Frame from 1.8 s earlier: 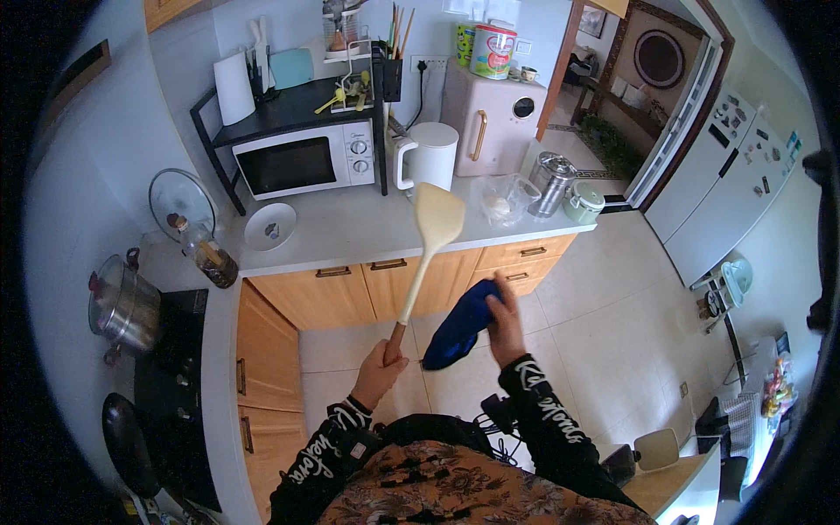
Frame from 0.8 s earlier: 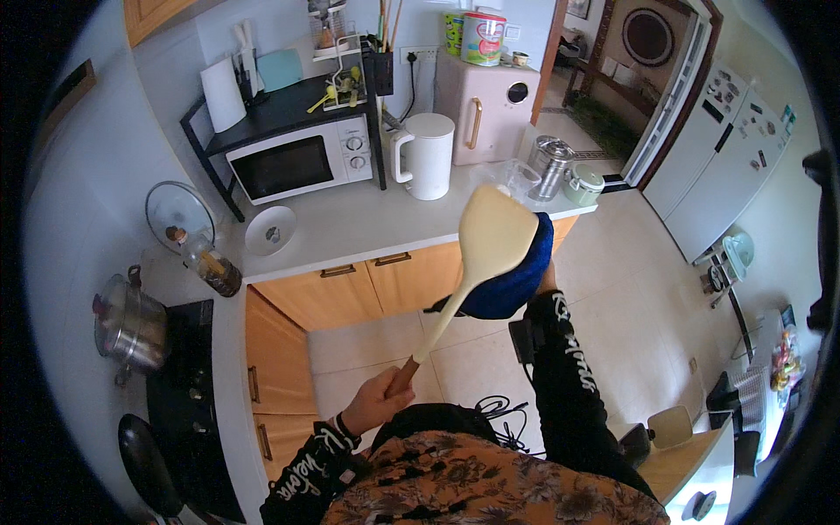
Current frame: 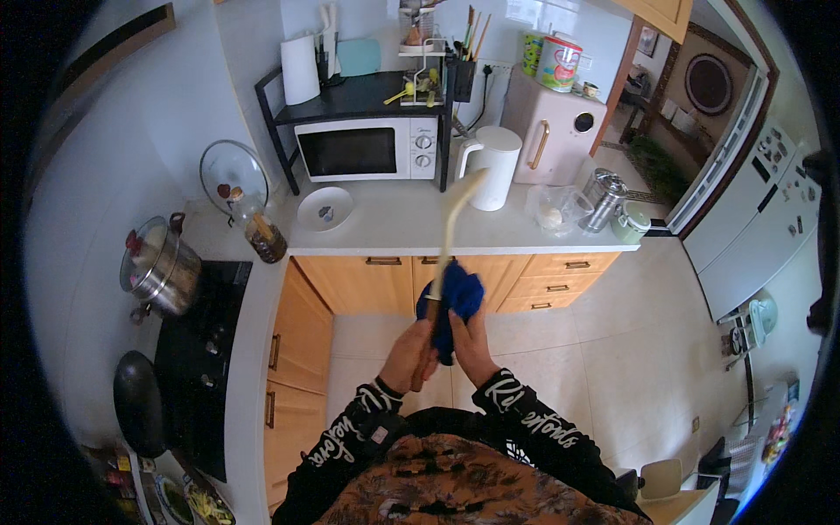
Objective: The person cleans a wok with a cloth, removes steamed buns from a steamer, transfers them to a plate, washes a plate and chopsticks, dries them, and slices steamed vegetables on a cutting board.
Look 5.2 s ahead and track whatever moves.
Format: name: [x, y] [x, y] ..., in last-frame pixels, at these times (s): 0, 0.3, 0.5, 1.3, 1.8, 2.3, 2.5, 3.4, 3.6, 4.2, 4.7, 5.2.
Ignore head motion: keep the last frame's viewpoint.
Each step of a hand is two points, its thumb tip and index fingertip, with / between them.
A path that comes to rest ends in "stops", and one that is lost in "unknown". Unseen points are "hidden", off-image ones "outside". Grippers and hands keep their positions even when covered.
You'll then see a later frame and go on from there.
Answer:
cream spatula with wooden handle: [445, 256] [434, 259] [496, 288] [486, 219] [504, 73] [507, 85] [492, 93] [473, 103] [471, 107] [482, 112] hidden hidden
blue cloth: [453, 304] [519, 258] [533, 208] [544, 236] [558, 215] [558, 188] [554, 190] [551, 185] [550, 190] [496, 196] [316, 375] [197, 409]
left hand: [422, 318]/[435, 338] [397, 328]/[412, 364] [447, 354]/[455, 396] [425, 234]/[429, 215] [491, 71]/[490, 64] [502, 79]/[498, 78] [485, 79]/[482, 81] [454, 84]/[455, 92] [449, 89]/[453, 94] [496, 178]/[481, 168] [313, 405]/[295, 388] [200, 432]/[201, 419]
right hand: [453, 306]/[469, 280] [531, 261]/[533, 243] [506, 243]/[524, 212] [549, 222]/[555, 215] [564, 205]/[564, 202] [560, 186]/[558, 179] [555, 192]/[551, 182] [551, 187]/[545, 177] [551, 192]/[543, 182] [501, 182]/[485, 187] [315, 337]/[293, 334] [207, 371]/[182, 395]

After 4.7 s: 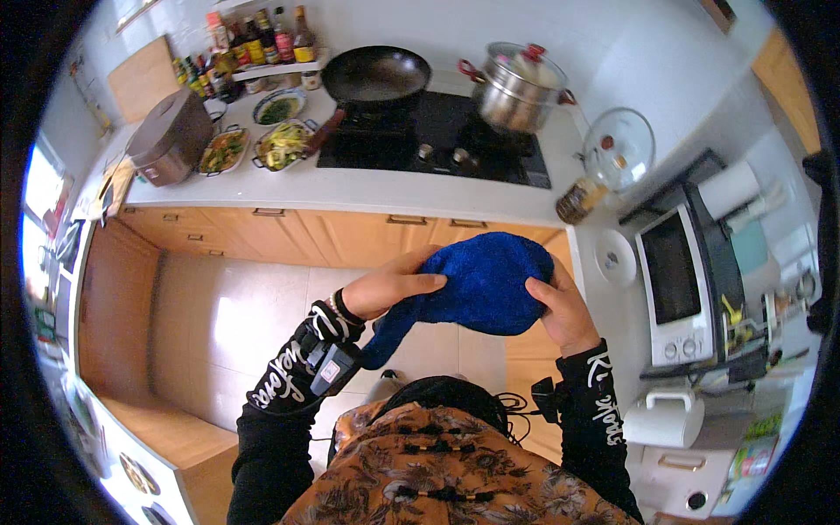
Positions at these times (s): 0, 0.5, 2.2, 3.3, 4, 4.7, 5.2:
blue cloth: [479, 283] [408, 137] [381, 94] [385, 74] [374, 112] [358, 96] [409, 118]
left hand: [446, 282]/[456, 257] [378, 141]/[392, 143] [334, 125]/[357, 135] [339, 130]/[356, 136] [334, 123]/[356, 135] [332, 124]/[355, 135] [323, 135]/[350, 142]
right hand: [528, 282]/[519, 253] [461, 153]/[431, 120] [374, 108]/[372, 88] [396, 72]/[377, 69] [368, 112]/[370, 115] [352, 103]/[358, 92] [425, 137]/[418, 118]

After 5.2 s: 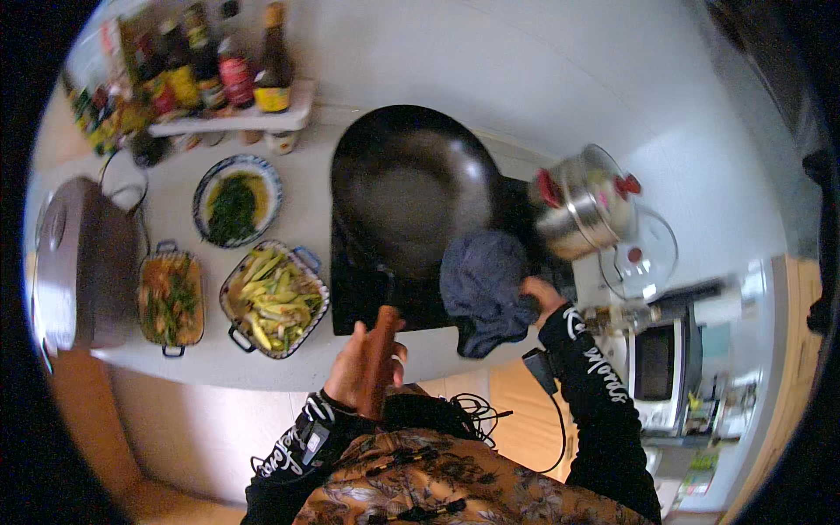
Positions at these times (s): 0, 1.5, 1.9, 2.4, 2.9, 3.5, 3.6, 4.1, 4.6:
blue cloth: [484, 289] [423, 314] stops
black wok with wooden handle: [415, 190] [450, 178] stops
oil bottle with yellow cap: hidden [637, 311] [638, 246] [611, 193] [619, 182] stops
glass lid with red knob: [614, 190] [614, 190] [614, 190] [614, 190] [614, 190] [614, 190] [614, 190] [608, 196] [640, 199]
left hand: [359, 323]/[400, 328] [524, 326]/[535, 307] [574, 306]/[580, 292] [601, 286]/[603, 276] [585, 207]/[585, 190] [555, 181]/[550, 181] [557, 177]/[552, 177] [587, 184]/[582, 171] [633, 209]/[631, 192]
right hand: [505, 320]/[500, 296] [618, 321]/[615, 321] [622, 255]/[619, 255] [600, 195]/[597, 196] [610, 204]/[608, 201] [615, 208]/[612, 204] [614, 206]/[610, 203] [614, 192]/[621, 174] [662, 194]/[668, 181]

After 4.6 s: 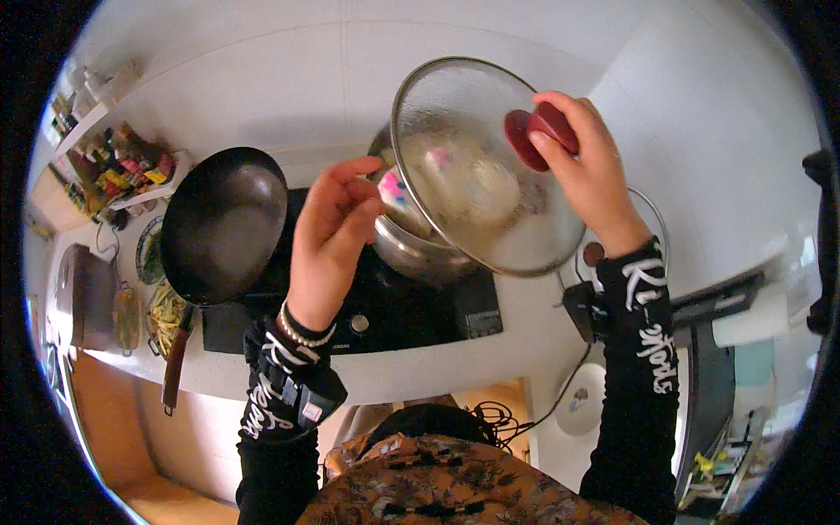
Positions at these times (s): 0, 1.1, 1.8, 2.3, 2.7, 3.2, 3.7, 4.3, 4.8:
glass lid with red knob: [490, 165] [502, 340] [486, 319] stops
white steamed bun with colored dots: [491, 192] [491, 192] [491, 192] [491, 192] [491, 192] [459, 164] [452, 131] [584, 375] [561, 370]
left hand: [372, 201]/[376, 167] [483, 350]/[491, 333] [478, 336]/[482, 317] [467, 340]/[473, 317] [438, 337]/[445, 316] [431, 327]/[437, 309] [431, 323]/[438, 305] [479, 350]/[494, 337] [490, 361]/[500, 346]
right hand: [538, 140]/[544, 106] [507, 347]/[516, 330] [518, 321]/[537, 290] [529, 216]/[544, 166] [456, 190]/[458, 123] [461, 183]/[458, 133] [462, 150]/[473, 94] [577, 383]/[611, 358] [582, 369]/[594, 354]

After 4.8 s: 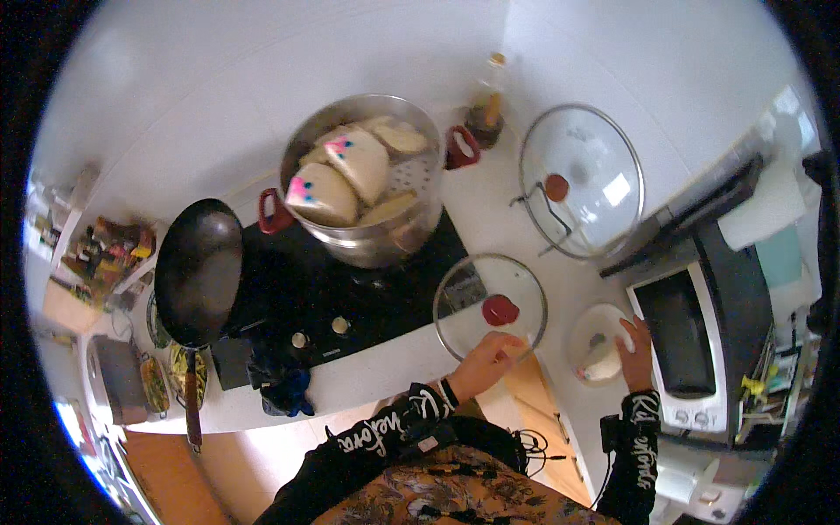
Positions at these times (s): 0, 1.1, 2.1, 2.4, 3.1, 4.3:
white steamed bun with colored dots: [360, 161] [355, 164] [360, 145] [358, 148] [499, 171] hidden
left hand: [510, 362]/[516, 343] [326, 200]/[307, 154] [380, 185]/[382, 157] [374, 191]/[382, 153] [471, 199]/[498, 131] [417, 383]/[426, 366]
right hand: [614, 340]/[624, 320] [376, 180]/[344, 127] [561, 255]/[563, 222] [562, 289]/[565, 256] [589, 330]/[599, 303] [430, 290]/[429, 212]

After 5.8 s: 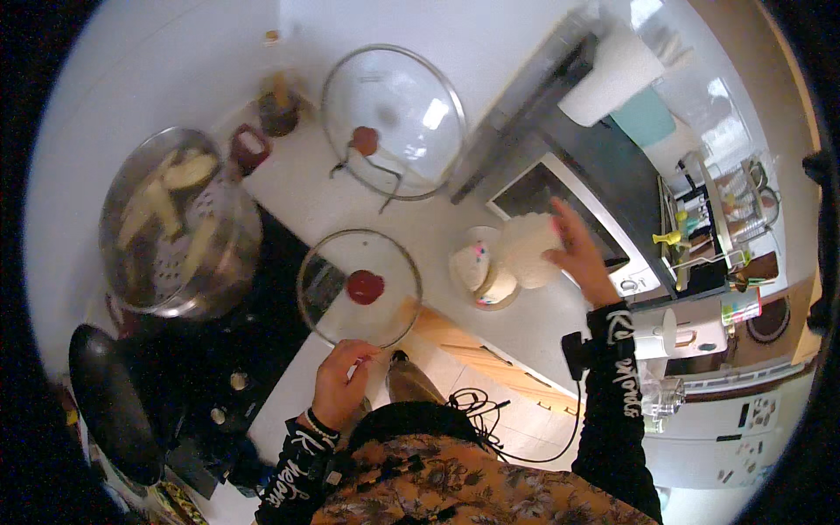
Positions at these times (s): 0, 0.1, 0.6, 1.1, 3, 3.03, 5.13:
blue cloth: [244, 466] [244, 466] [244, 466] [244, 466] [474, 411] [478, 411] [519, 424]
white steamed bun with colored dots: [529, 249] [525, 243] [510, 243] [510, 243] [510, 243] [510, 243] hidden
left hand: [365, 363]/[372, 353] [397, 357]/[402, 349] [428, 343]/[431, 330] [272, 388]/[260, 371] [484, 392]/[480, 392] [488, 390]/[484, 392] [528, 399]/[531, 396]
right hand: [539, 256]/[548, 200] [535, 259]/[537, 217] [531, 246]/[525, 232] [475, 259]/[463, 248] [526, 380]/[522, 369] [534, 375]/[528, 367] [557, 357]/[551, 353]

